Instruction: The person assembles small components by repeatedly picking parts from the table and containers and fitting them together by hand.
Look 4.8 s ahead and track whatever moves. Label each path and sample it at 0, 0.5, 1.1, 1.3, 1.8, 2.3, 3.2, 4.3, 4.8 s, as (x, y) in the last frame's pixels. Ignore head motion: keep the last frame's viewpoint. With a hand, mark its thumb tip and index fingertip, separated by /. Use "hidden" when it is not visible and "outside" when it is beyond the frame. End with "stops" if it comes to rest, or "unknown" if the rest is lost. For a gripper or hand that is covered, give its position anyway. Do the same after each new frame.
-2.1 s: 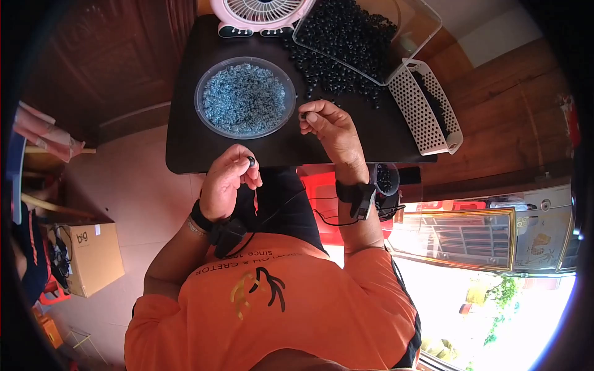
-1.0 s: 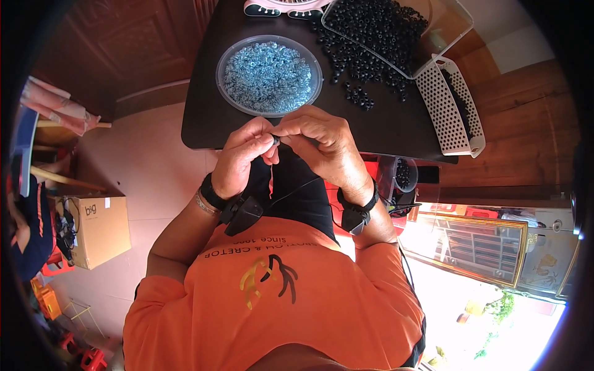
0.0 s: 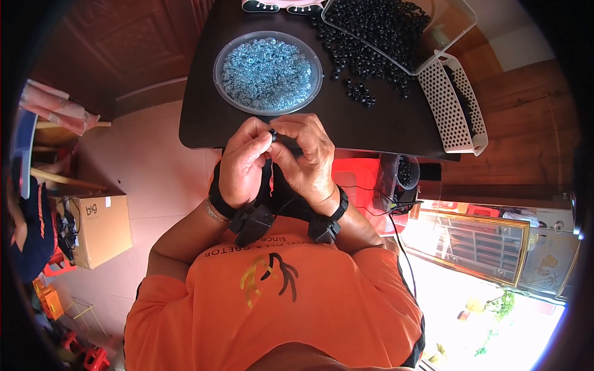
small black plastic cap: hidden hidden hidden hidden (313, 110) (269, 130) (250, 130) (260, 100) hidden
left hand: (264, 135)/(266, 142) (263, 128)/(280, 126) (266, 140)/(279, 144) (268, 142)/(280, 146) (276, 119)/(292, 124) (263, 126)/(279, 129) (240, 130)/(255, 136) (247, 98)/(261, 109) (248, 106)/(266, 109)
right hand: (269, 146)/(277, 129) (371, 93)/(385, 85) (326, 77)/(327, 66) (321, 79)/(321, 70) (311, 121)/(315, 105) (273, 143)/(269, 122) (261, 102)/(256, 93) (274, 76)/(266, 81) (263, 117)/(263, 110)

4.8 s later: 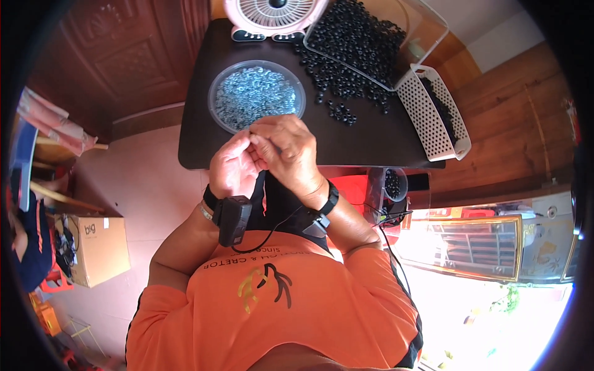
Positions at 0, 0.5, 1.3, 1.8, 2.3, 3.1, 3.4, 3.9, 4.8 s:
small black plastic cap: hidden hidden hidden (328, 122) (298, 128) (269, 151) (271, 152) stops
left hand: (243, 129)/(259, 131) (259, 149)/(272, 153) (254, 155)/(262, 165) (258, 154)/(267, 164) unknown
right hand: (256, 139)/(256, 132) (273, 159)/(274, 146) (343, 119)/(344, 115) (333, 122)/(325, 120) (304, 124)/(297, 123) (274, 153)/(265, 147) (277, 148)/(267, 145) (273, 154)/(266, 151) (272, 161)/(271, 146)

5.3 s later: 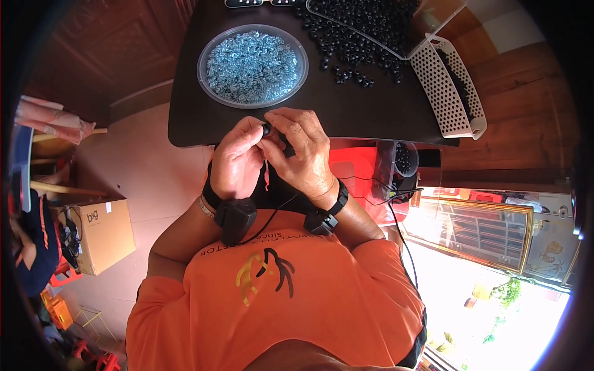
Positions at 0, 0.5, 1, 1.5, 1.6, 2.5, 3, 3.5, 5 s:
small black plastic cap: hidden hidden hidden hidden hidden (274, 125) (251, 130) (244, 128) (239, 131)
left hand: (255, 126)/(264, 132) (262, 128)/(265, 135) (262, 120)/(278, 121) (259, 127)/(272, 131) (256, 128)/(268, 132) (263, 123)/(275, 123) (242, 126)/(260, 124) (234, 127)/(247, 131) (228, 128)/(240, 134)
right hand: (266, 140)/(272, 121) (273, 138)/(277, 117) (375, 79)/(389, 71) (370, 76)/(368, 66) (355, 79)/(352, 70) (276, 134)/(279, 119) (254, 140)/(248, 121) (256, 110)/(254, 100) (275, 66)/(274, 60)

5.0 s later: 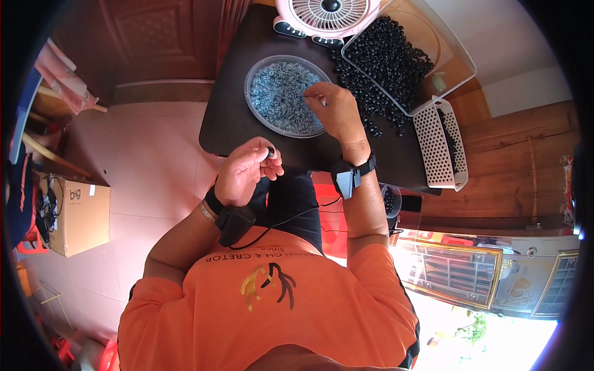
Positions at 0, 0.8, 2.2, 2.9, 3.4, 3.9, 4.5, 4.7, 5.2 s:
small black plastic cap: (271, 152) (280, 139) (284, 97) (277, 92) (281, 94) (293, 107) (285, 88) (288, 90) (278, 105)
small translucent blue insert: hidden hidden hidden hidden hidden hidden (309, 90) (300, 89) (289, 86)
left hand: (262, 147)/(270, 155) (276, 138)/(282, 140) (276, 91)/(284, 98) (269, 85)/(278, 95) (276, 91)/(282, 98) (291, 105)/(291, 110) (278, 83)/(285, 90) (282, 87)/(288, 94) (276, 105)/(276, 110)
right hand: (308, 101)/(308, 95) (311, 92)/(307, 88) (299, 85)/(294, 97) (304, 88)/(305, 84) (296, 91)/(295, 99) (294, 97)/(293, 111) (311, 91)/(309, 91) (306, 94)/(308, 91) (291, 113)/(293, 109)

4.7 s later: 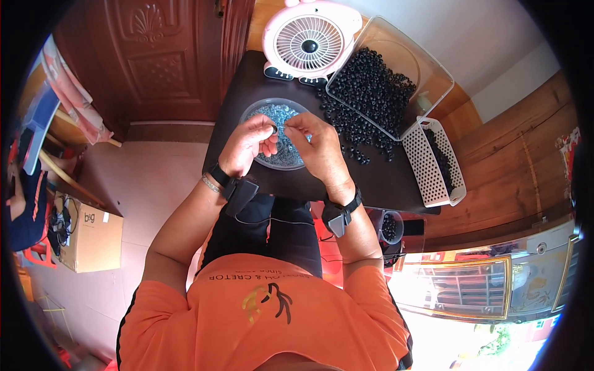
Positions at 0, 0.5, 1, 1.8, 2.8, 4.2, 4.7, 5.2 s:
small black plastic cap: (274, 129) (267, 142) (264, 122) (263, 114) (264, 163) (268, 167) (278, 171) hidden
small translucent blue insert: (284, 127) (274, 125) (265, 123) (263, 115) (265, 164) hidden hidden hidden
small black plastic cap: hidden hidden hidden hidden (275, 156) (270, 164) (281, 169) hidden
left hand: (268, 127)/(274, 132) (265, 142)/(266, 147) (258, 118)/(266, 123) (256, 112)/(263, 116) (255, 159)/(265, 167) (260, 165)/(268, 171) (270, 169)/(276, 173) (280, 176)/(293, 176)
right hand: (289, 131)/(291, 128) (277, 148)/(280, 145) (323, 140)/(325, 138) (337, 156)/(340, 154) (281, 153)/(275, 153) (271, 170)/(273, 161) (279, 177)/(285, 166) (382, 146)/(391, 139)

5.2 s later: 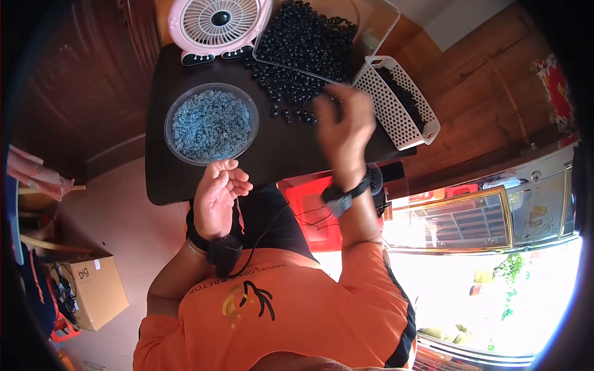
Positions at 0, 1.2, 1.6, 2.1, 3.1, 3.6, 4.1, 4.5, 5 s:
small black plastic cap: hidden (248, 158) (237, 174) (216, 176) (210, 171) (218, 168) hidden hidden hidden
small translucent blue insert: hidden hidden hidden hidden (223, 130) (220, 164) hidden hidden hidden
left hand: (221, 171)/(236, 165) (231, 166)/(246, 166) (225, 173)/(239, 173) (207, 175)/(217, 181) (200, 170)/(211, 177) (209, 165)/(214, 173) (211, 164)/(220, 169) (212, 163)/(221, 162) (215, 174)/(232, 174)
right hand: (327, 101)/(335, 90) (256, 159)/(254, 147) (237, 181)/(233, 168) (231, 151)/(227, 143) (229, 126)/(226, 117) (226, 163)/(223, 160) (229, 170)/(225, 165) (227, 174)/(220, 171) (230, 175)/(221, 171)

